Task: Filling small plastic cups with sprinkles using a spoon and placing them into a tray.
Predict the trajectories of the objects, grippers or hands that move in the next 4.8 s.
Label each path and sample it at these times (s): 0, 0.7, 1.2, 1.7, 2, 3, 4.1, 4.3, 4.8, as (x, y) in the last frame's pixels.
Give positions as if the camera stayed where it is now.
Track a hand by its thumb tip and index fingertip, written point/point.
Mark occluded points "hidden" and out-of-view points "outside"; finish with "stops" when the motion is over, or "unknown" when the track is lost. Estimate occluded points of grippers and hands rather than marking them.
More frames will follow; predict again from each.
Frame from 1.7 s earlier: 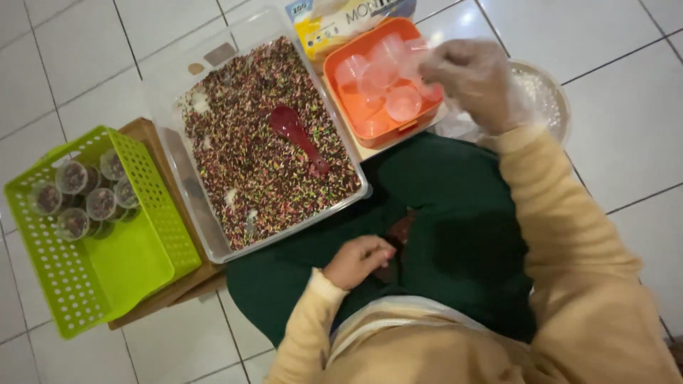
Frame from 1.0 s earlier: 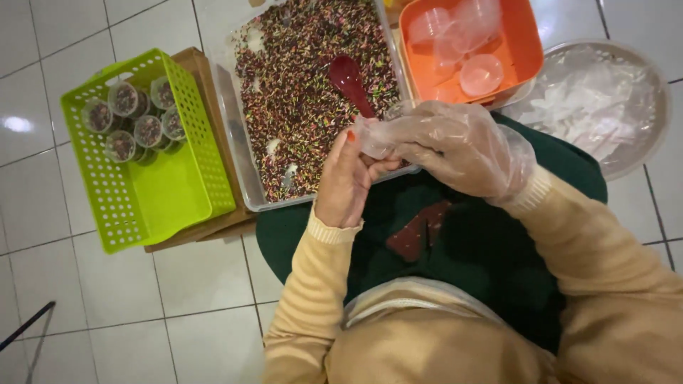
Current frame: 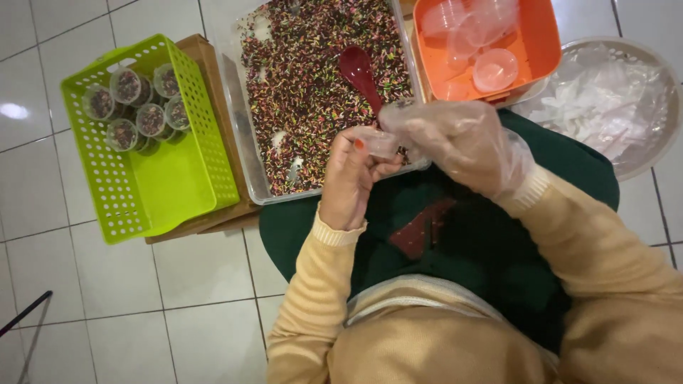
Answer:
small clear plastic cup with hinged lid: (380, 142) (347, 150) (375, 158) (394, 178) (376, 178) (387, 184) (380, 183) (380, 182) (385, 191)
crumpled white tissue: hidden hidden hidden (441, 167) (401, 156) (420, 163) (397, 143) (407, 176) (403, 185)
left hand: (357, 141)/(369, 134) (336, 162)/(332, 140) (374, 172)/(359, 159) (395, 201)/(375, 148) (402, 201)/(360, 157) (369, 202)/(382, 150) (401, 194)/(369, 165) (399, 194)/(362, 166) (408, 193)/(374, 166)
right hand: (400, 124)/(392, 128) (656, 58)/(643, 62) (619, 89)/(615, 97) (459, 148)/(455, 146) (408, 189)/(411, 154) (434, 164)/(429, 155) (407, 167)/(390, 160) (420, 164)/(408, 163) (402, 164)/(397, 159)

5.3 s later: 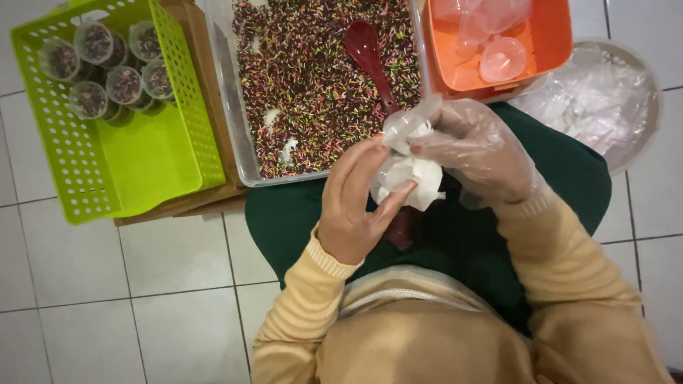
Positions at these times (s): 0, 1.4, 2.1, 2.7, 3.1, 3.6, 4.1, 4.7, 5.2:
small clear plastic cup with hinged lid: (392, 176) (381, 168) (359, 144) (318, 111) (293, 82) (286, 95) (301, 96) (313, 94) (321, 99)
crumpled white tissue: (414, 165) (406, 123) (575, 111) hidden hidden hidden hidden hidden hidden
dark red plastic spoon: (369, 58) (369, 58) (369, 58) (369, 58) (369, 58) (362, 61) (373, 52) (384, 55) (393, 47)
left hand: (412, 182)/(384, 149) (402, 182)/(375, 146) (379, 165)/(344, 128) (332, 138)/(301, 85) (316, 108)/(279, 61) (312, 115)/(276, 73) (325, 112)/(290, 75) (341, 109)/(292, 74) (344, 115)/(298, 78)
right hand: (404, 144)/(403, 135) (413, 140)/(396, 129) (628, 77)/(616, 72) (606, 100)/(647, 60) (439, 97)/(439, 71) (376, 108)/(378, 95) (399, 65)/(386, 48) (418, 61)/(398, 44) (422, 76)/(420, 73)

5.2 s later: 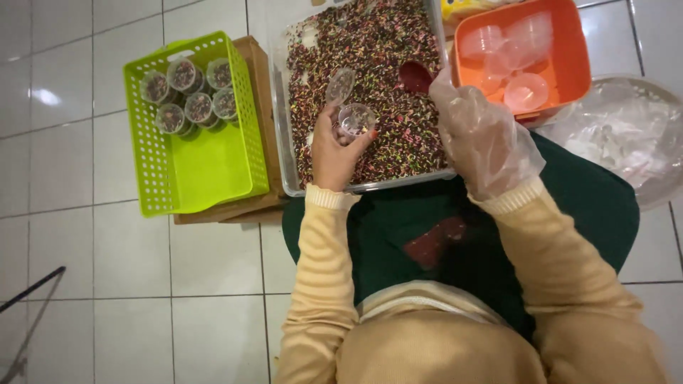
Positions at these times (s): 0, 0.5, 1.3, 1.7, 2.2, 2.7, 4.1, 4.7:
dark red plastic spoon: (419, 79) (420, 92) (413, 87) (411, 92) (410, 91) stops
left hand: (374, 134)/(337, 103) (375, 134)/(333, 98) (375, 133)/(331, 96) (375, 134)/(333, 97) (374, 135)/(333, 99) (373, 134)/(334, 99) (373, 135)/(336, 99) (357, 130)/(336, 99)
right hand: (442, 102)/(441, 99) (453, 98)/(436, 88) (445, 97)/(440, 99) (444, 98)/(428, 86) (438, 100)/(416, 96) (439, 97)/(427, 93) stops

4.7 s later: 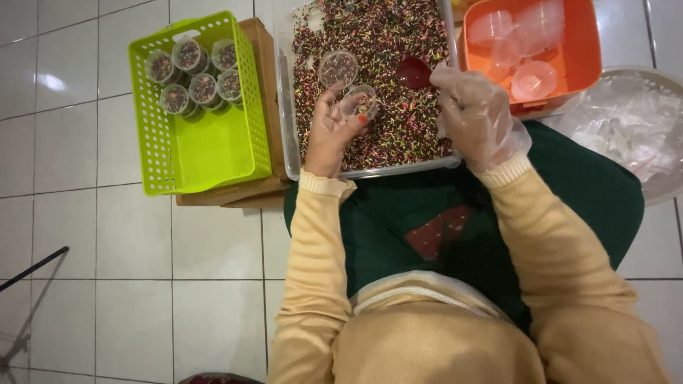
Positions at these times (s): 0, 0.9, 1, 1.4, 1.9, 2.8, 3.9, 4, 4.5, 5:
dark red plastic spoon: (417, 74) (417, 82) (416, 85) (388, 87) (411, 79) (379, 83) (404, 73) (394, 78) (403, 71) (391, 71)
left hand: (362, 117)/(342, 85) (377, 123)/(344, 86) stops
right hand: (447, 85)/(434, 80) (456, 90)/(430, 88) (456, 89)/(433, 88) (427, 94)/(416, 92) (446, 80)/(428, 81) (419, 83)/(405, 85) (442, 74)/(424, 72) (434, 76)/(417, 82) (432, 76)/(417, 72) (423, 84)/(414, 81)

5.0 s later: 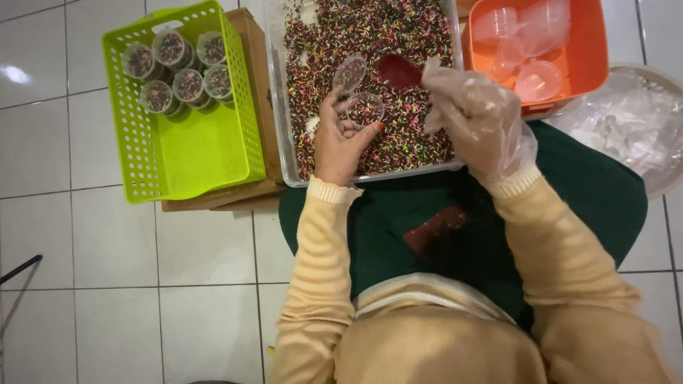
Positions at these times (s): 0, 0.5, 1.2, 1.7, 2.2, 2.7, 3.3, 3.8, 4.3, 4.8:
dark red plastic spoon: (403, 73) (420, 77) (414, 71) (422, 40) (412, 65) (388, 77) (412, 74) (405, 73) (394, 78) (410, 75)
right hand: (438, 87)/(428, 83) (456, 73)/(440, 74) (448, 67)/(433, 72) (459, 63)/(435, 61) (441, 70)/(430, 71) (428, 94)/(418, 92) (447, 69)/(432, 76) (439, 79)/(428, 78) (433, 91)/(425, 88) (447, 77)/(427, 80)

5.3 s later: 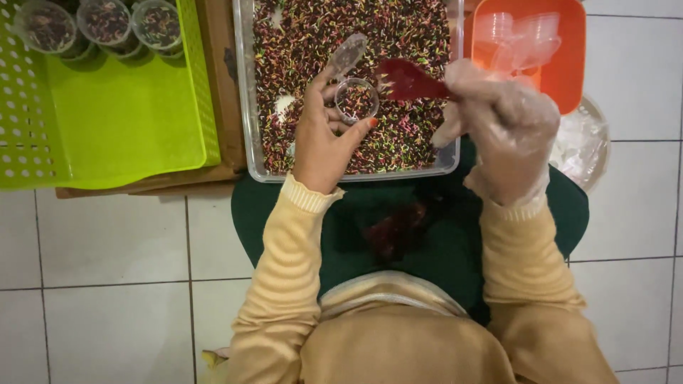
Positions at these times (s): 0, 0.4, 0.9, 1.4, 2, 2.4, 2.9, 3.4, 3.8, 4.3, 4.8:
dark red plastic spoon: (413, 82) (413, 60) (403, 71) (419, 66) (426, 68) (430, 72) (437, 60) (436, 83) (418, 87) (436, 57) (421, 75)
right hand: (459, 88)/(451, 91) (453, 77)/(438, 76) (458, 88)/(448, 85) (460, 92)/(444, 92) (475, 84)/(452, 79) (476, 83)/(462, 81) (483, 80)/(467, 74) (476, 87)/(462, 83) (461, 103)/(460, 94) (468, 73)/(456, 68) (463, 91)/(461, 84)

